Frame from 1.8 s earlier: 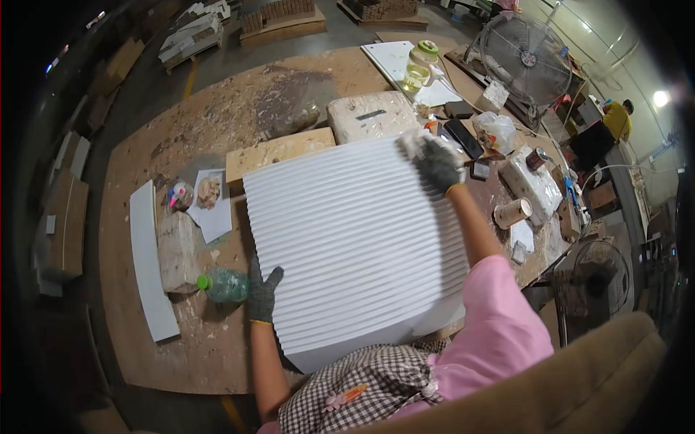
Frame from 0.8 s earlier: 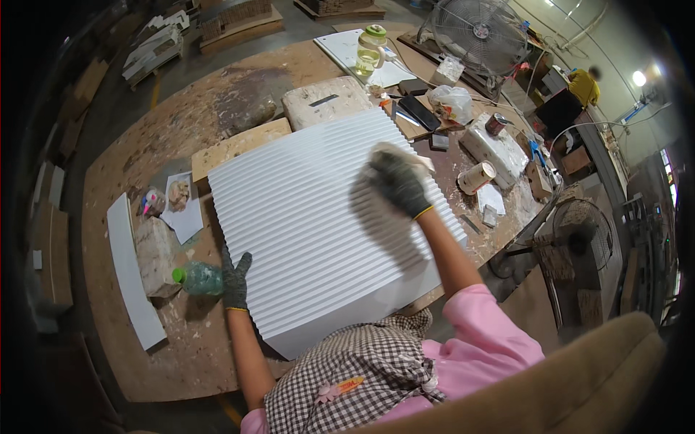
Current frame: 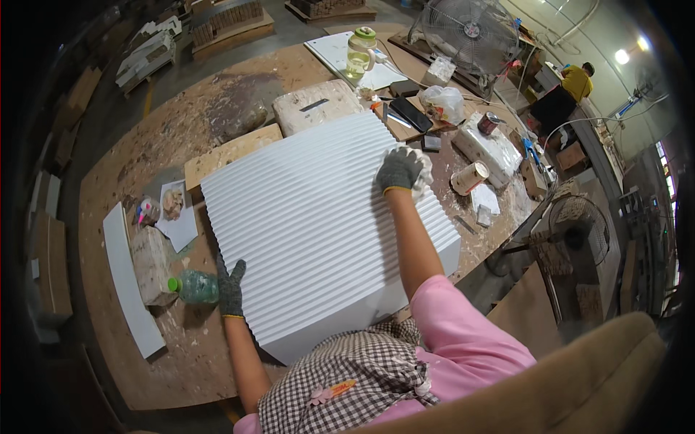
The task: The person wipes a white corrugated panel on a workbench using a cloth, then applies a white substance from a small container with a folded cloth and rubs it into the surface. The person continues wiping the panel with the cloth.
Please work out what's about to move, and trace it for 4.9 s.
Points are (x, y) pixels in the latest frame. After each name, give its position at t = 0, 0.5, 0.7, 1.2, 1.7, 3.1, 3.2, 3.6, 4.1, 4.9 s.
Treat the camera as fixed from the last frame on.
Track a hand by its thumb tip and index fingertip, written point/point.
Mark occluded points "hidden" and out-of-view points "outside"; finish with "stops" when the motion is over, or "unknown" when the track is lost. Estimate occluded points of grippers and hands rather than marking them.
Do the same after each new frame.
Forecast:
white cloth rag: (415, 165) (420, 163) (399, 168) (424, 161) (424, 165) (237, 231) (223, 239) (282, 202) (209, 239) (277, 197)
left hand: (241, 263)/(221, 251) (243, 267)/(222, 255) (243, 263)/(223, 252) (248, 262)/(227, 252) (256, 256)/(232, 243) (254, 262)/(234, 248) (247, 268)/(222, 253) (250, 263)/(231, 245) (247, 261)/(224, 248) (251, 259)/(230, 243)
right hand: (385, 160)/(391, 158) (417, 160)/(424, 163) (395, 161)/(403, 151) (394, 158)/(404, 147) (421, 157)/(424, 152) (263, 224)/(262, 222) (249, 236)/(246, 233) (322, 198)/(317, 196) (222, 246)/(220, 242) (265, 230)/(262, 204)

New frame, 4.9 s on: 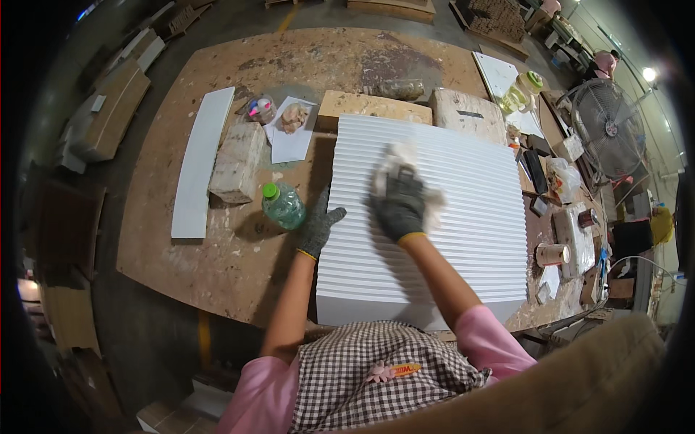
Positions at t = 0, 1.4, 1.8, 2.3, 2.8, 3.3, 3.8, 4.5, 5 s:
white cloth rag: (404, 174) (394, 149) (309, 118) (439, 139) (462, 185) (522, 166) (516, 157) (406, 160) (469, 159)
left hand: (344, 212)/(330, 186) (336, 221)/(321, 193) (332, 218)/(318, 194) (328, 219)/(319, 193) (325, 217)/(314, 191) (328, 217)/(318, 190) (343, 212)/(334, 185) (341, 216)/(326, 188) (339, 216)/(326, 187)
right hand: (375, 195)/(387, 171) (399, 152)/(401, 146) (334, 125)/(334, 118) (436, 161)/(438, 146) (466, 160)/(468, 156) (515, 176)/(515, 175) (523, 183)/(523, 178) (367, 146)/(372, 149) (469, 157)/(474, 160)

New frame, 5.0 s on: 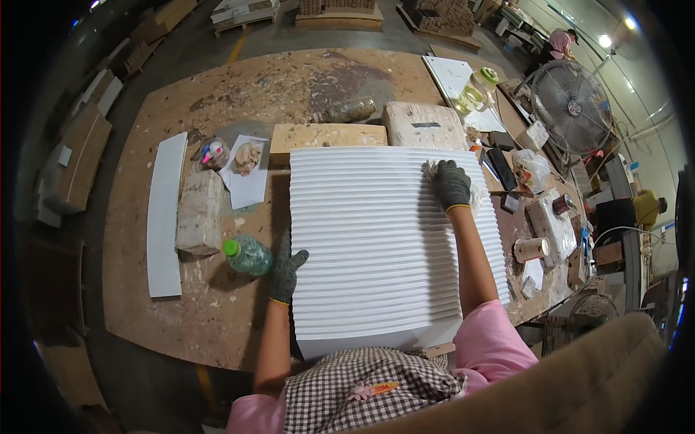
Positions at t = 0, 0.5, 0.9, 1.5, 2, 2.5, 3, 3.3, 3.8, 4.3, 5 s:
white cloth rag: (432, 170) (330, 179) (415, 184) (441, 206) (282, 223) (438, 229) (446, 281) (391, 328) (441, 252) (370, 222) (314, 229)
left hand: (307, 252)/(290, 224) (305, 253)/(288, 228) (302, 256)/(286, 229) (304, 266)/(289, 242) (321, 341)/(293, 320) (273, 308)/(244, 292) (318, 302)/(293, 279) (374, 321)/(374, 294) (346, 291)/(335, 268) (314, 247)/(279, 229) (310, 247)/(278, 234)
right hand: (432, 168)/(437, 170) (338, 157)/(327, 149) (370, 171)/(374, 170) (436, 185)/(430, 181) (298, 250)/(298, 232) (449, 247)/(452, 229) (451, 285)/(454, 279) (396, 333)/(399, 300) (444, 249)/(450, 227) (390, 207)/(385, 205) (332, 208)/(329, 207)

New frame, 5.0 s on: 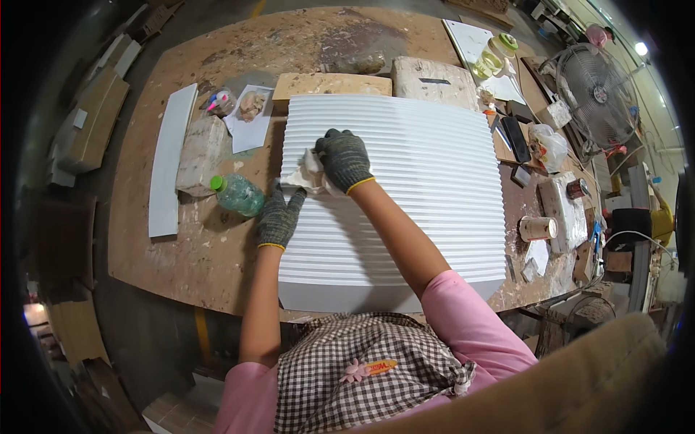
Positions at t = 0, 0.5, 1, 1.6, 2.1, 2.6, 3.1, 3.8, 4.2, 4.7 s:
white cloth rag: (309, 175) (309, 176) (378, 175) (378, 172) (283, 174) (425, 237) stops
thin metal blade: (434, 80) (434, 80) (434, 80) (434, 80) (434, 80) (434, 80) (434, 80) (425, 81) (422, 73) (345, 161)
right hand: (330, 155)/(327, 154) (323, 158)/(321, 157) (400, 171)/(394, 165) (401, 168)/(397, 166) (300, 160)/(302, 153) (441, 120)/(440, 118) (424, 81)/(436, 82) (426, 84)/(439, 82) (427, 80)/(430, 77) (371, 150)/(358, 158)

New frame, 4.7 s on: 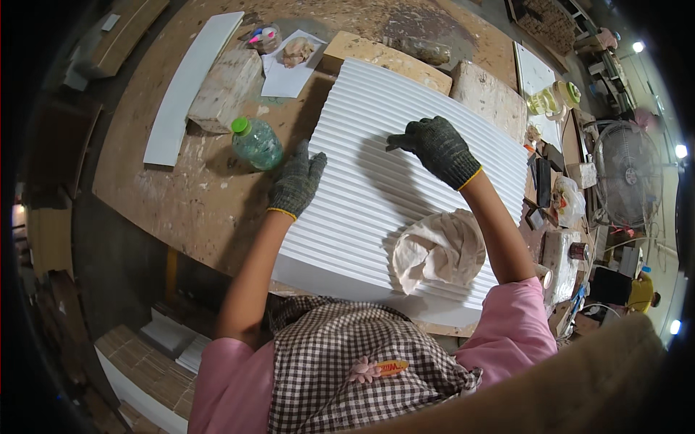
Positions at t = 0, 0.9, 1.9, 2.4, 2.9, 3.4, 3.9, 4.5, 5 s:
white cloth rag: (439, 251) (439, 251) (439, 251) (439, 251) (439, 251) (439, 261) (457, 206) (419, 177) (453, 194)
thin metal blade: (391, 146) (399, 156) (412, 160) (424, 163) (494, 110) stops
left hand: (321, 158)/(301, 142) (324, 156)/(304, 139) (322, 156)/(302, 139) (321, 156)/(301, 138) (318, 160)/(299, 143) (317, 170)/(300, 142) (309, 234)/(310, 211) (313, 234)/(314, 212) (298, 228)/(282, 203)
right hand: (414, 143)/(397, 146) (413, 144)/(402, 151) (427, 153)/(420, 160) (440, 158)/(432, 164) (498, 119)/(503, 110) (452, 229)/(454, 217) (466, 195)/(471, 179) (377, 144)/(396, 132) (446, 181)/(453, 179)

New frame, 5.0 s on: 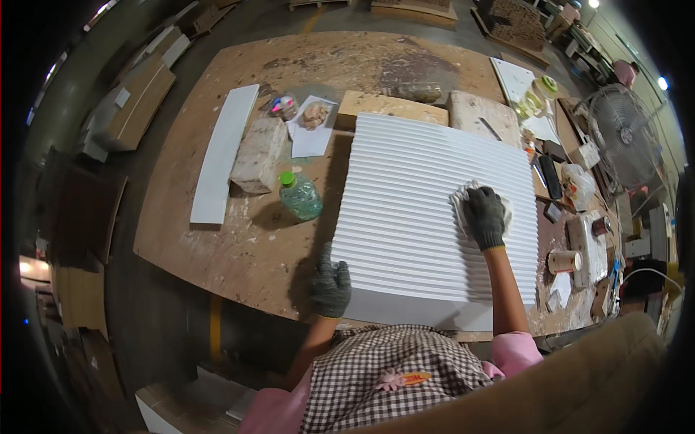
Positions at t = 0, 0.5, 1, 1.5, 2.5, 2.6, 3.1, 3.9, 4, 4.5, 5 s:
white cloth rag: (467, 206) (356, 180) (433, 203) (458, 206) (398, 176) (411, 169) (539, 209) (345, 186) (403, 189) (345, 179) (449, 147)
right hand: (458, 197)/(464, 195) (327, 178)/(323, 169) (419, 194)/(424, 188) (444, 196)/(449, 192) (351, 176)/(353, 172) (360, 170)/(360, 162) (546, 198)/(545, 192) (345, 160)/(342, 152) (396, 164)/(394, 156) (339, 153)/(341, 152) (426, 144)/(426, 143)

